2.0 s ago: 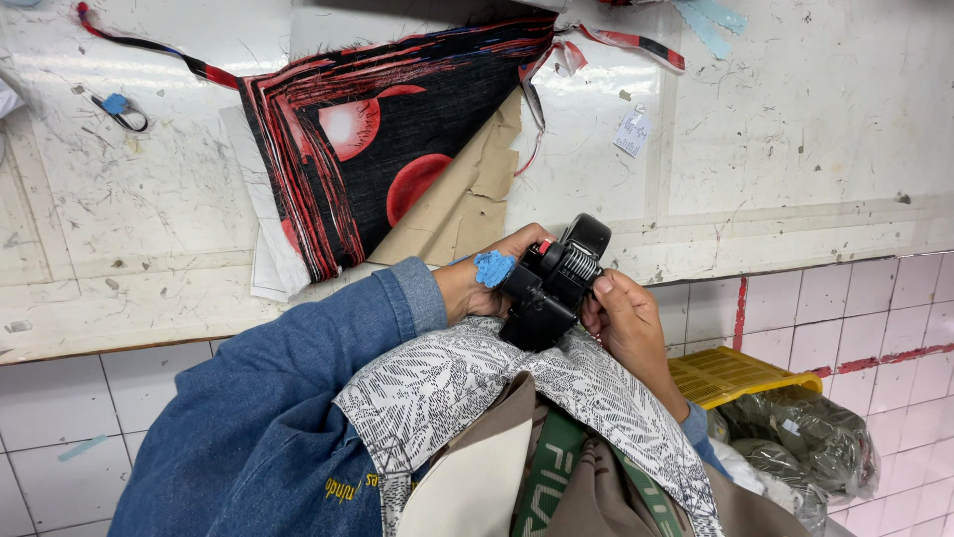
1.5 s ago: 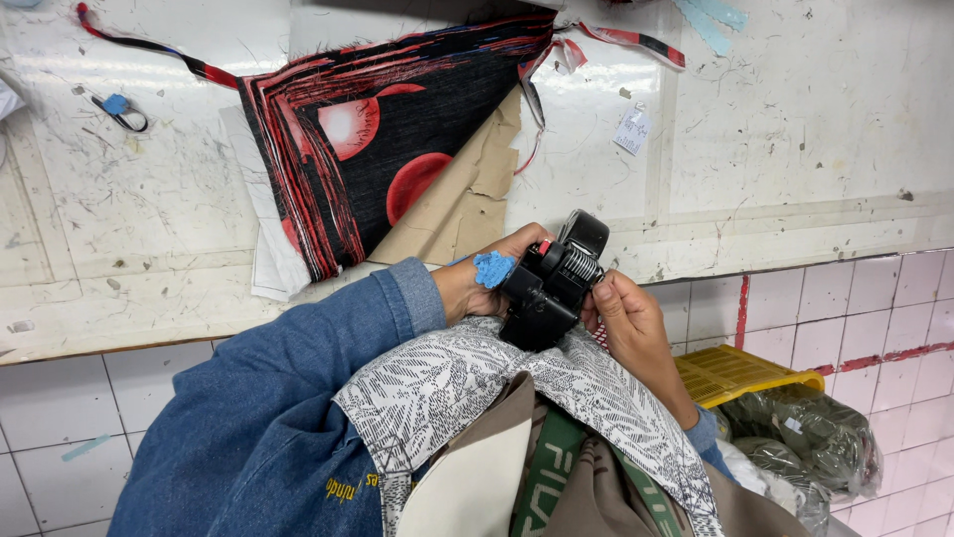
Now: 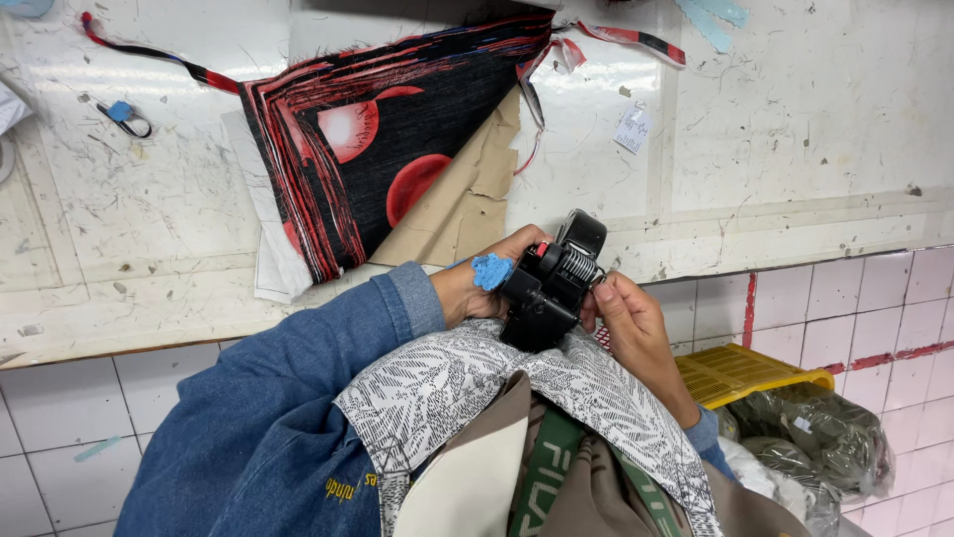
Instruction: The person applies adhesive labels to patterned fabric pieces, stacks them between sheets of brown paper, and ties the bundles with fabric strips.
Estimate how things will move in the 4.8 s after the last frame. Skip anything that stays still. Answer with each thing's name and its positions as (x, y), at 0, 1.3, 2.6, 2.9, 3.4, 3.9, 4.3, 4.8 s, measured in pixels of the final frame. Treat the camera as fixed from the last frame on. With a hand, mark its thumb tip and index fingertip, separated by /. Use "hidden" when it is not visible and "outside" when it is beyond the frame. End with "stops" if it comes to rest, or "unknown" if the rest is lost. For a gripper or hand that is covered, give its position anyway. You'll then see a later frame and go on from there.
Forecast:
black label gun: (552, 280) (500, 299) (502, 183) (536, 158) (501, 177) (502, 184) (509, 185) (549, 149)
stack of black and red patterned fabric: (383, 140) (383, 140) (399, 157) (397, 161) (405, 157) (404, 158) stops
left hand: (554, 248)/(555, 270) (529, 284)/(555, 226) (383, 179)/(365, 157) (420, 184)/(416, 168) (398, 182)/(375, 159) (383, 191)/(368, 169) (386, 187)/(373, 163) (437, 212)/(432, 213)
right hand: (600, 282)/(585, 311) (567, 311)/(551, 290) (527, 244)/(550, 244) (527, 220)/(545, 230) (515, 239)/(539, 230) (528, 238)/(548, 245) (524, 238)/(550, 248) (542, 218)/(557, 240)

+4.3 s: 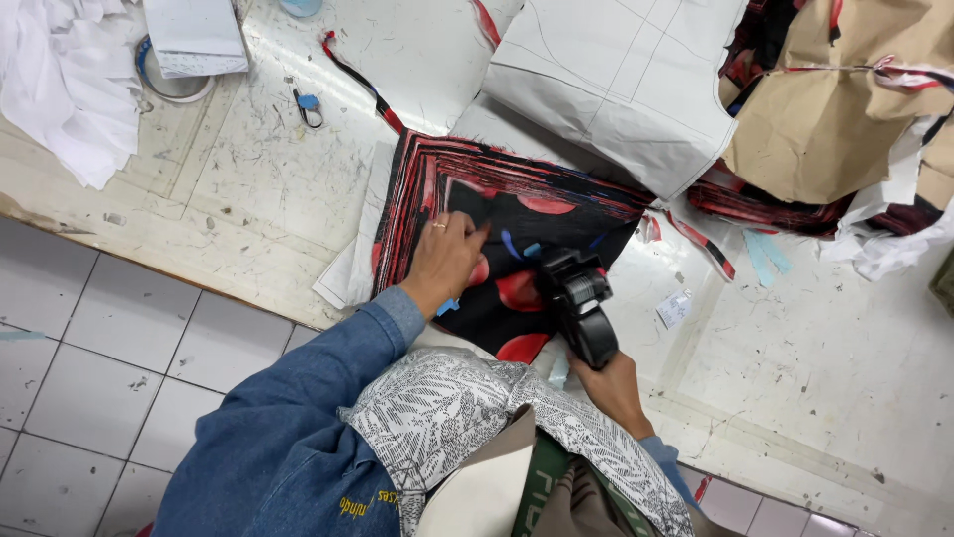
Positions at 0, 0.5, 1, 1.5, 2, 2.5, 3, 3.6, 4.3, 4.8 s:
black label gun: (577, 303) (625, 293) (599, 294) (579, 296) (629, 283) (572, 293) (607, 288) (570, 297) (569, 296) (631, 281)
left hand: (479, 254)/(482, 232) (515, 296)/(506, 293) (512, 274)/(508, 260) (476, 252)/(480, 219) (521, 289)/(514, 295) (495, 253)/(485, 228) (493, 269)/(490, 259) (478, 255)/(476, 225) (481, 251)/(477, 220) (497, 273)/(491, 261)
right hand: (570, 352)/(586, 371) (594, 344)/(598, 368) (574, 339)/(588, 368) (568, 344)/(588, 367) (596, 328)/(598, 353) (563, 343)/(583, 353) (578, 342)/(588, 359) (563, 350)/(582, 362) (561, 344)/(581, 359) (590, 331)/(595, 357)

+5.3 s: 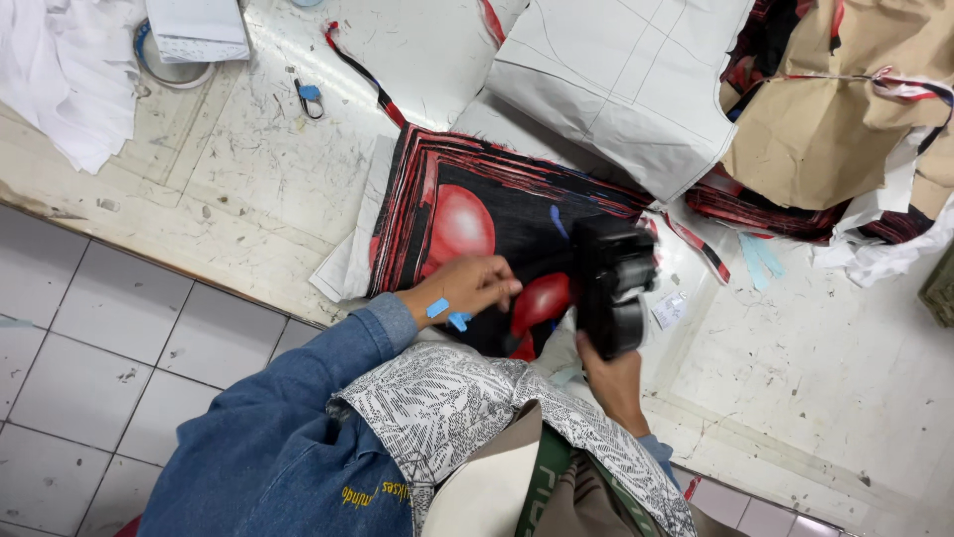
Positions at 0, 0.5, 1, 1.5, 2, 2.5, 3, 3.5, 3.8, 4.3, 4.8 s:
black label gun: (613, 283) (575, 299) (633, 283) (626, 283) (562, 295) (602, 289) (630, 281) (563, 294) (642, 273) (635, 278) (637, 280)
left hand: (520, 287)/(513, 291) (477, 250)/(477, 223) (495, 276)/(490, 260) (520, 300)/(511, 304) (488, 257)/(481, 221) (477, 255)/(480, 240) (517, 297)/(517, 299) (488, 260)/(487, 225) (508, 293)/(502, 280) (523, 309)/(515, 299) (530, 308)/(522, 312)
right hand: (575, 334)/(581, 349) (561, 347)/(576, 365) (590, 334)/(591, 353) (583, 332)/(593, 332) (552, 348)/(571, 352) (573, 344)/(581, 358) (587, 327)/(591, 341) (555, 347)/(570, 356) (593, 322)/(600, 321) (591, 329)/(592, 343) (589, 327)/(596, 337)

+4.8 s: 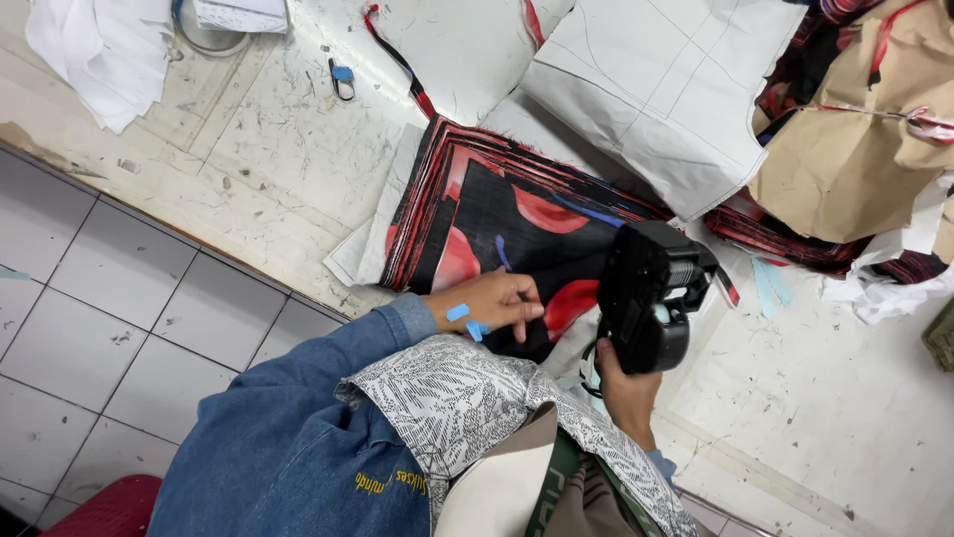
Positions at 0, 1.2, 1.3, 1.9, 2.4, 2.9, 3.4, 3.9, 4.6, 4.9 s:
black label gun: (653, 295) (670, 303) (687, 315) (660, 339) (571, 297) (657, 370) (558, 297) (655, 373) (658, 356) (658, 356)
stack of black and red patterned fabric: (514, 239) (522, 239) (527, 239) (521, 245) (520, 245) (518, 244) (520, 246) (514, 239) (528, 234) (552, 218)
brown paper sheet: hidden hidden hidden hidden hidden hidden hidden (565, 263) (562, 281) (565, 238)
left hand: (543, 312)/(534, 316) (483, 230)/(493, 185) (501, 207)/(508, 196) (494, 201)/(486, 189) (491, 229)/(490, 214) (533, 342)/(534, 322) (488, 226)/(502, 193) (521, 300)/(519, 286) (552, 254)/(587, 229) (559, 213)/(610, 175)
right hand: (600, 337)/(605, 348) (619, 346)/(632, 337) (630, 354)/(639, 348) (618, 379)/(625, 379) (561, 348)/(578, 354) (623, 414)/(626, 429) (556, 349)/(573, 343) (624, 416)/(631, 433) (627, 309)/(651, 290) (625, 258)/(639, 239)

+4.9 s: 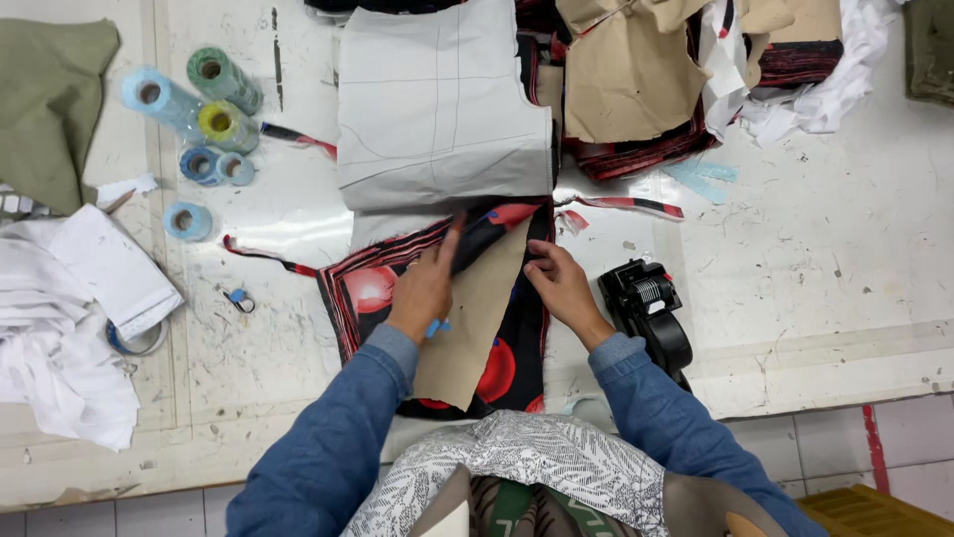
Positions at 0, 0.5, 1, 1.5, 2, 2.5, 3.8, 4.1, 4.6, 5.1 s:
stack of black and red patterned fabric: (443, 283) (441, 221) (452, 158) (434, 100) (430, 110) (432, 122) (464, 162) (450, 129) (440, 134) (411, 127)
white paper pattern sheet: (440, 107) (440, 107) (392, 79) (339, 64) (343, 74) (359, 75) (373, 98) (348, 129) (342, 150) (379, 207)
left hand: (442, 277)/(455, 223) (413, 242)/(396, 158) (467, 193)/(407, 111) (417, 107)/(334, 18) (405, 127)/(329, 52) (430, 143)/(354, 75) (462, 95)/(486, 18) (398, 60)/(347, 18) (379, 56)/(315, 16) (307, 99)/(256, 110)
right hand: (529, 267)/(533, 241) (567, 158)/(550, 183) (458, 108)/(474, 106) (497, 142)/(496, 128) (480, 80)/(484, 76) (424, 94)/(440, 93) (433, 163)/(445, 159) (438, 158)/(451, 131) (436, 183)/(443, 127) (475, 204)/(428, 165)

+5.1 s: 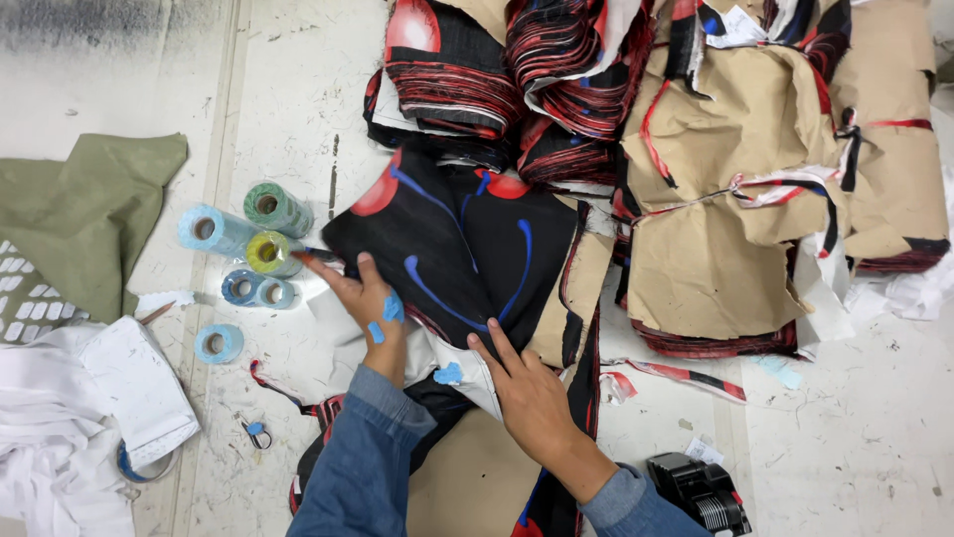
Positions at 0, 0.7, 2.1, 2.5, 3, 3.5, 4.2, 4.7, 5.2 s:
stack of black and red patterned fabric: (462, 291) (436, 335) (455, 318) (473, 325) (462, 329) (430, 406) (417, 423) (434, 465) (435, 491)
white paper pattern sheet: (417, 355) (411, 382) (428, 331) (440, 302) (424, 298) (428, 307) (390, 337) stops
left hand: (359, 256)/(307, 259) (332, 318)/(271, 322) (352, 196)/(287, 170) (380, 177)/(330, 152) (349, 195)/(289, 175) (367, 206)/(363, 199) (390, 485)/(377, 439) (419, 481)/(416, 446) outside
right hand: (522, 380)/(476, 338) (517, 402)/(495, 372) (555, 267)/(551, 270) (613, 322)/(607, 307) (547, 274)/(557, 280) (578, 401)/(574, 391) (499, 399)/(495, 369) (538, 441)/(524, 420) (508, 473)/(496, 455)

